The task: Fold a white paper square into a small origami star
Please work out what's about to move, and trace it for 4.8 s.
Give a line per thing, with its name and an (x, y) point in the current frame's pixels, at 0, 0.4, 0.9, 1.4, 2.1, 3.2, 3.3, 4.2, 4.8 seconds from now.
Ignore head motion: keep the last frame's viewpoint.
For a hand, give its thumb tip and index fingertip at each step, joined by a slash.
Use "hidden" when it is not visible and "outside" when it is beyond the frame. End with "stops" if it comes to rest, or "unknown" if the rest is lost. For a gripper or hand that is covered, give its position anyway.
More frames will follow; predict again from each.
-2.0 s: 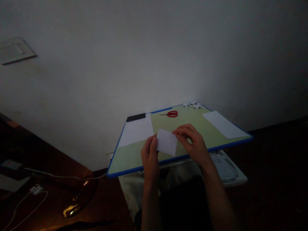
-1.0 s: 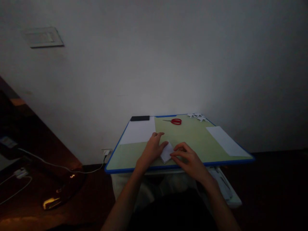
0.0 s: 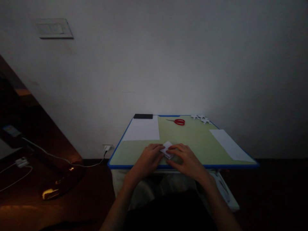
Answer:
left hand: (162, 154)/(166, 149) (163, 154)/(166, 150) (163, 155)/(166, 153) (165, 156)/(166, 158) (166, 152)/(167, 154) stops
right hand: (169, 161)/(166, 153) (170, 157)/(166, 152) (171, 158)/(166, 155) (170, 159)/(166, 156) (170, 153)/(170, 153) (173, 153)/(170, 153) (173, 154)/(170, 154) (171, 155)/(169, 154) (171, 155)/(168, 154)

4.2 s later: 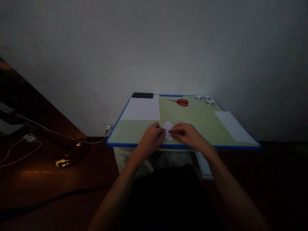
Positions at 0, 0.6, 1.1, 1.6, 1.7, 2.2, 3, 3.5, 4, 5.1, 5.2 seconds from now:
left hand: (164, 133)/(167, 134) (164, 132)/(168, 133) (166, 134)/(170, 134) (165, 141)/(170, 133) (166, 143)/(170, 134) (168, 144)/(170, 134) (168, 143)/(170, 134) (166, 144)/(168, 136) (164, 145)/(166, 132) (179, 152)/(174, 136) (179, 151)/(173, 136)
right hand: (171, 135)/(168, 134) (171, 135)/(168, 134) (172, 135)/(168, 134) (175, 134)/(169, 134) (176, 133)/(169, 134) (174, 133)/(170, 134) (175, 135)/(168, 135) (172, 144)/(169, 134) (173, 143)/(168, 135) (176, 133)/(170, 132) (176, 133)/(170, 131)

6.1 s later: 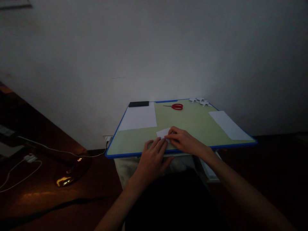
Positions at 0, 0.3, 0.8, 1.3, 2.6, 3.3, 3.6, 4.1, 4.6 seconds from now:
small folded white paper square: (164, 135) (164, 134) (165, 135) (166, 135) (165, 137) (165, 135) (166, 135) (167, 135) (170, 136)
left hand: (172, 157)/(169, 142) (172, 159)/(170, 142) (170, 158)/(170, 143) (171, 157)/(170, 143) (164, 145)/(167, 143) (166, 144)/(166, 145) stops
right hand: (169, 140)/(164, 141) (169, 140)/(164, 140) (173, 136)/(165, 132) (173, 135)/(165, 128) (172, 142)/(168, 142) (173, 141)/(169, 141) (174, 140)/(170, 140) (174, 138)/(173, 139) (180, 143)/(177, 143)

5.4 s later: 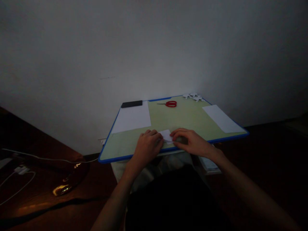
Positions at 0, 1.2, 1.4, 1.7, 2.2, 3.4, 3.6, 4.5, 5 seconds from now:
small folded white paper square: (166, 136) (166, 138) (166, 137) (165, 138) (163, 141) (158, 142) stops
left hand: (162, 140)/(162, 141) (161, 139)/(162, 138) (159, 139)/(161, 136) (159, 139)/(162, 138) (157, 140)/(159, 137) (151, 146)/(152, 143) (152, 146)/(151, 143) (152, 148)/(155, 143) (153, 146)/(157, 141)
right hand: (175, 143)/(173, 143) (173, 139)/(169, 140) (171, 140)/(162, 134) (170, 144)/(163, 141) (165, 150)/(161, 144) (163, 139)/(159, 140) (162, 140)/(156, 140) (165, 141)/(158, 140) (165, 141)/(156, 141)

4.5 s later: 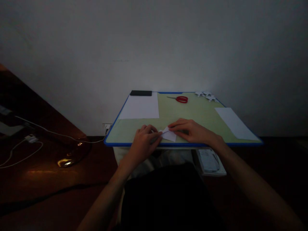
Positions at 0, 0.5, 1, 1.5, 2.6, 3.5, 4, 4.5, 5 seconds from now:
left hand: (160, 138)/(163, 134) (161, 136)/(166, 132) (162, 137)/(167, 134) (167, 127)/(171, 127) (166, 131)/(171, 129) (162, 135)/(167, 130) stops

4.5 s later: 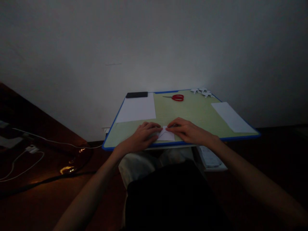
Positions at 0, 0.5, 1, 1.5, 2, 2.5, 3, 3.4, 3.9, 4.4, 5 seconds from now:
left hand: (158, 137)/(165, 131) (158, 138)/(165, 131) (163, 147)/(166, 132) (165, 148)/(165, 133) (166, 147)/(165, 133) (165, 144)/(167, 133) (159, 136)/(165, 132) stops
right hand: (173, 133)/(163, 132) (173, 132)/(164, 132) (174, 133)/(162, 130) (174, 134)/(164, 132) (174, 133)/(165, 131) (173, 133)/(164, 132) (171, 132)/(165, 132) (172, 133)/(165, 131) (177, 138)/(171, 136) (174, 138)/(169, 137) (175, 139)/(169, 138)

